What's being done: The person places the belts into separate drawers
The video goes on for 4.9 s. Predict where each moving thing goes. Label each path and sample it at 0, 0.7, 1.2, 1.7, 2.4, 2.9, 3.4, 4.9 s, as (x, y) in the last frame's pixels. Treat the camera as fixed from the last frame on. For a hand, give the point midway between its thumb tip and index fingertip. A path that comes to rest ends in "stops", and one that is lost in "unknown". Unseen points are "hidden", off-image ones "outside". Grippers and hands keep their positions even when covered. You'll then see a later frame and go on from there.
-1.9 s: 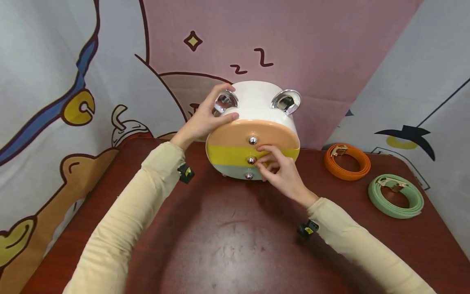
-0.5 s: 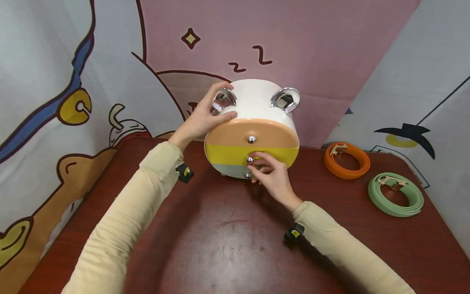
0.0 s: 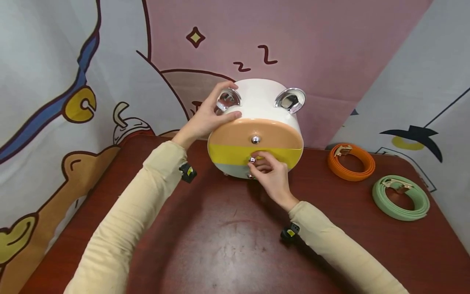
yellow drawer: (251, 155) (253, 157) (254, 160) (255, 166) (256, 173) (256, 175) (256, 176) (254, 179)
right hand: (255, 161) (257, 168) (257, 174) (258, 183) (257, 195) (257, 197) (258, 198) (253, 206)

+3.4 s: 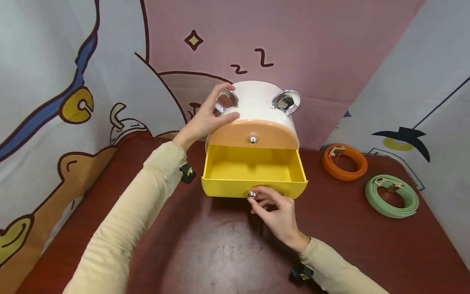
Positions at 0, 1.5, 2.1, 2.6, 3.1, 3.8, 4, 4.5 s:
right hand: (255, 197) (250, 205) (252, 210) (256, 210) (296, 187) (319, 166) (324, 164) (340, 165)

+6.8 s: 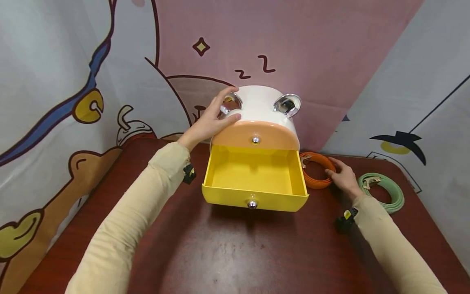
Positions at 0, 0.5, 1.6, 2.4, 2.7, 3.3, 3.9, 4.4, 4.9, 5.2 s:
coiled orange belt: (316, 170) (315, 176) (321, 173) (334, 160) (340, 157) (331, 152) (298, 156) (282, 164) (269, 169) (264, 173)
right hand: (334, 163) (332, 163) (338, 155) (356, 139) (363, 134) (354, 125) (317, 130) (299, 139) (284, 147) (276, 153)

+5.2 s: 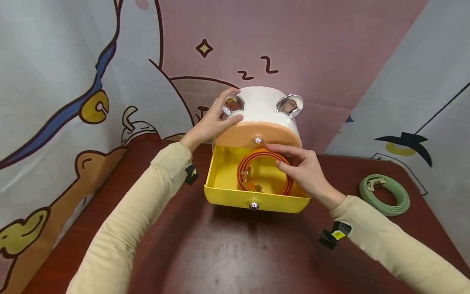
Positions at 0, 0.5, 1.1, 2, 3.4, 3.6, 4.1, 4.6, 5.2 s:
yellow drawer: (255, 183) (255, 183) (255, 183) (255, 183) (256, 183) (256, 183) (256, 182) (256, 174) (255, 166)
right hand: (278, 154) (277, 153) (282, 161) (273, 186) (257, 209) (256, 208) (256, 205) (256, 190) (257, 179)

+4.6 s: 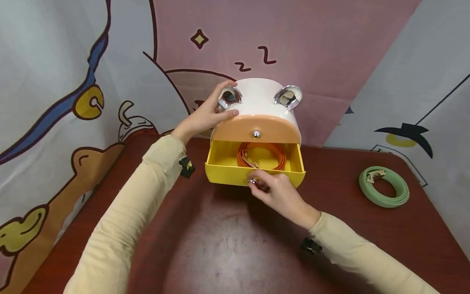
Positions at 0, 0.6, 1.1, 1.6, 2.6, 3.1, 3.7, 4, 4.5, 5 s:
yellow drawer: (254, 168) (253, 160) (253, 155) (251, 153) stops
right hand: (254, 184) (255, 173) (256, 167) (257, 162) (255, 157) stops

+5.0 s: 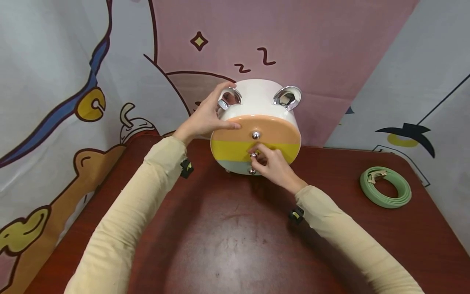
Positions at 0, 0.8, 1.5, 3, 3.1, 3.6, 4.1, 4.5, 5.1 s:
pale green drawer: (247, 168) (247, 168) (249, 167) (250, 172) (250, 172) (250, 172) (249, 177) (249, 181) (249, 188)
right hand: (256, 157) (257, 166) (252, 177) (254, 184) (252, 184) (254, 185) (254, 197) (253, 207) (256, 218)

